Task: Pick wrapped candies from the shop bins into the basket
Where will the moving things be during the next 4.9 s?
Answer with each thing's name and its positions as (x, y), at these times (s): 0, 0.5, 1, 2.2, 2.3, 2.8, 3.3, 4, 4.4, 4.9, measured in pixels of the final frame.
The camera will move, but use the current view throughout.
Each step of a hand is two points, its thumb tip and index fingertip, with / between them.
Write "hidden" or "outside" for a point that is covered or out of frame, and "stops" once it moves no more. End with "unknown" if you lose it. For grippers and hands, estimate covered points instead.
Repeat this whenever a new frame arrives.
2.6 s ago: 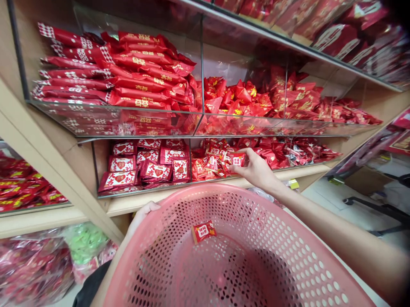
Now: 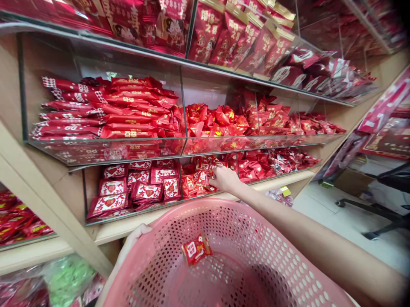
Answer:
pink perforated plastic basket: hidden hidden (220, 286) (224, 288) (224, 289) (225, 289) (226, 292) (224, 277) (219, 274) (220, 267)
small red candy with white label: hidden (227, 174) (221, 227) (223, 259) (226, 259) (225, 260) (218, 249) stops
right hand: (211, 179)/(214, 177) (233, 170)/(235, 175) (226, 219)/(231, 221) (232, 267)/(219, 248) (235, 260)/(219, 250) (230, 251)/(217, 251) (224, 263)/(220, 242) (225, 242)/(222, 230) (200, 175)/(210, 169) (200, 176)/(207, 178)

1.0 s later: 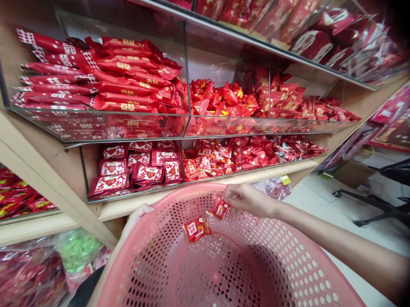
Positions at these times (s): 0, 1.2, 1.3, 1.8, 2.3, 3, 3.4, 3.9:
pink perforated plastic basket: (218, 260) (221, 262) (222, 263) (223, 263) (223, 265) (222, 253) (218, 250) (218, 244)
small red candy with white label: (221, 208) (221, 237) (224, 238) (224, 238) (216, 229) stops
left hand: (147, 196)/(158, 192) (149, 196)/(160, 193) (148, 195)/(159, 193) (153, 199)/(163, 195) (156, 210)/(167, 196) (146, 196)/(157, 192) stops
right hand: (226, 202)/(231, 203) (229, 244)/(218, 228) (232, 238)/(218, 230) (229, 231)/(216, 230) (222, 241)/(219, 223) (224, 222)/(221, 212) (202, 159)/(212, 153) (201, 160)/(209, 162)

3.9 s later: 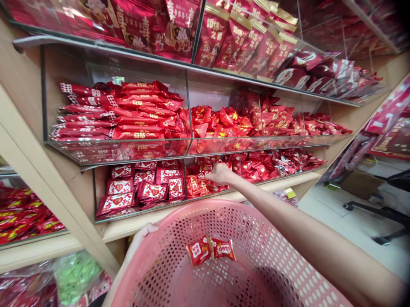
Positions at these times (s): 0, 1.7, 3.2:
pink perforated plastic basket: (224, 266) (231, 286) hidden
small red candy with white label: hidden (226, 233) (219, 238)
right hand: (204, 177)/(211, 178) (225, 229)/(225, 226) (212, 193)/(214, 185)

